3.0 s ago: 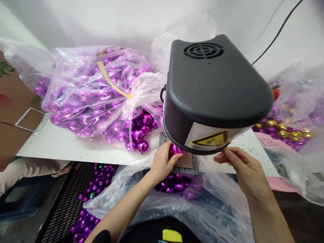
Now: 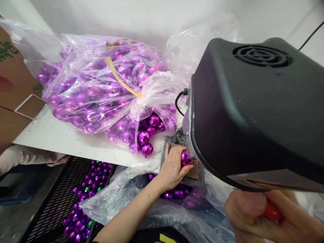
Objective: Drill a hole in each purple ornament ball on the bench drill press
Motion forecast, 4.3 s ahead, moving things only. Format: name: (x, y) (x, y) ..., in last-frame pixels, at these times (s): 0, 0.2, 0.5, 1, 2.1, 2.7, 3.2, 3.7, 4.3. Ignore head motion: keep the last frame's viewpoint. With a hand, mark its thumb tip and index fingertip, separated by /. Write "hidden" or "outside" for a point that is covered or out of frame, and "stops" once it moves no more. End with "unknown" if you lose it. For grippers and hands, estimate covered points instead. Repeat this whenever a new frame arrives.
drill press feed lever with red knob: (271, 210) (270, 210) (268, 209) (260, 204) (253, 199) (236, 186) outside outside outside
purple ornament ball: (186, 158) (186, 158) (186, 158) (186, 158) (186, 157) (186, 158) (186, 158) (174, 162) (172, 176)
left hand: (191, 164)/(190, 152) (191, 164)/(190, 151) (191, 165)/(190, 151) (191, 164)/(189, 150) (192, 164)/(188, 150) (192, 165)/(189, 151) (191, 165)/(190, 153) (168, 156)/(176, 154) (162, 160)/(178, 171)
right hand: (247, 190)/(245, 198) (237, 182)/(245, 203) (245, 186)/(247, 196) (244, 183)/(236, 181) (237, 181)/(233, 179) (220, 172)/(221, 172) (308, 162)/(285, 154) (299, 99)/(281, 118) (300, 99)/(286, 117)

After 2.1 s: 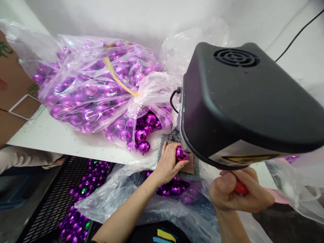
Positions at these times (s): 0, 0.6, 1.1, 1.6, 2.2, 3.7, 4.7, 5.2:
drill press feed lever with red knob: (240, 187) (226, 177) (315, 163) (306, 108) (304, 114) (290, 111) (290, 111) hidden
purple ornament ball: (181, 153) (181, 154) (181, 154) (169, 158) (168, 170) (252, 183) (192, 206) hidden
left hand: (187, 160)/(184, 147) (187, 161)/(184, 147) (186, 160)/(185, 149) (164, 152)/(172, 151) (158, 156)/(174, 165) (230, 182)/(225, 186) (202, 216)/(198, 184) (149, 153)/(145, 145)
right hand: (226, 171)/(223, 170) (212, 164)/(213, 164) (277, 146)/(262, 142) (270, 95)/(260, 112) (271, 95)/(262, 111) (240, 184)/(255, 166) (193, 217)/(199, 190) unknown

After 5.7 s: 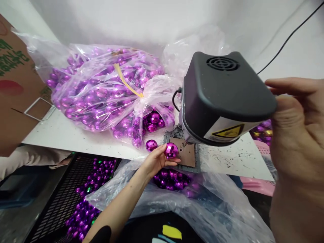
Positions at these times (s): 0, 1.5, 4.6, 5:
purple ornament ball: (171, 151) (184, 148) hidden hidden
purple ornament ball: (151, 145) (151, 145) (150, 141) (172, 146)
left hand: (168, 145)/(173, 148) (188, 152)/(186, 144) (155, 141)/(150, 136) (170, 143)/(172, 143)

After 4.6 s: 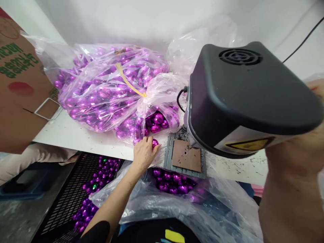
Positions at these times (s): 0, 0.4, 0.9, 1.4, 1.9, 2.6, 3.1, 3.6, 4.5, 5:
drill press feed lever with red knob: hidden (315, 100) (308, 105) (305, 104) (303, 105) (312, 103) (322, 131) (271, 188) (244, 181) (323, 123)
purple ornament ball: (153, 143) (175, 150) (171, 148) (181, 148) (186, 152) (188, 152) (189, 152) (189, 151) (189, 151) (186, 153)
left hand: (158, 143)/(154, 138) (174, 146)/(177, 146) (174, 151)/(169, 141) (183, 152)/(180, 141) (189, 156)/(187, 145) (194, 158)/(192, 148) (194, 158)/(194, 149) (195, 159)/(191, 146) (194, 158)/(192, 146) (191, 161)/(188, 147)

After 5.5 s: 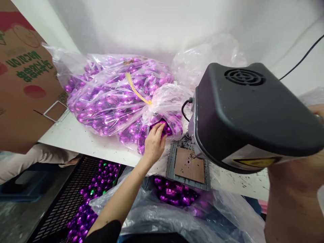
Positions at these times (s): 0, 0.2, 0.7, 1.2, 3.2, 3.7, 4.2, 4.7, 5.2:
drill press feed lever with red knob: (321, 126) (318, 121) (319, 120) (319, 122) (266, 201) (292, 183) outside (318, 119) (317, 119)
purple ornament ball: hidden hidden (183, 155) (190, 160) (191, 162) (191, 163) (184, 162) hidden hidden
left hand: (166, 135)/(167, 124) (163, 130)/(165, 119) (188, 156)/(185, 152) (194, 166)/(191, 154) (198, 168)/(196, 159) (199, 168)/(197, 157) (190, 169)/(185, 154) (172, 147)/(170, 135) (165, 132)/(170, 136)
right hand: (281, 113)/(272, 116) (280, 112)/(272, 117) (285, 108)/(273, 117) (286, 108)/(272, 118) (244, 186)/(246, 191) unknown

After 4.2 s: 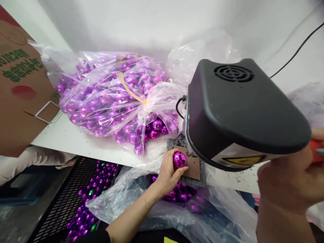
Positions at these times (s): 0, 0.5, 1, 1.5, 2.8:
drill press feed lever with red knob: (316, 151) (306, 115) stops
purple ornament ball: hidden hidden (162, 138) (171, 155) (184, 157)
left hand: (185, 167)/(181, 152) (167, 146)/(166, 134) (160, 131)/(165, 134) (164, 148)/(171, 149) (188, 163)/(188, 155)
right hand: (288, 140)/(271, 130) (272, 107)/(265, 113) (273, 103)/(264, 114) (275, 104)/(266, 114) (279, 103)/(266, 112)

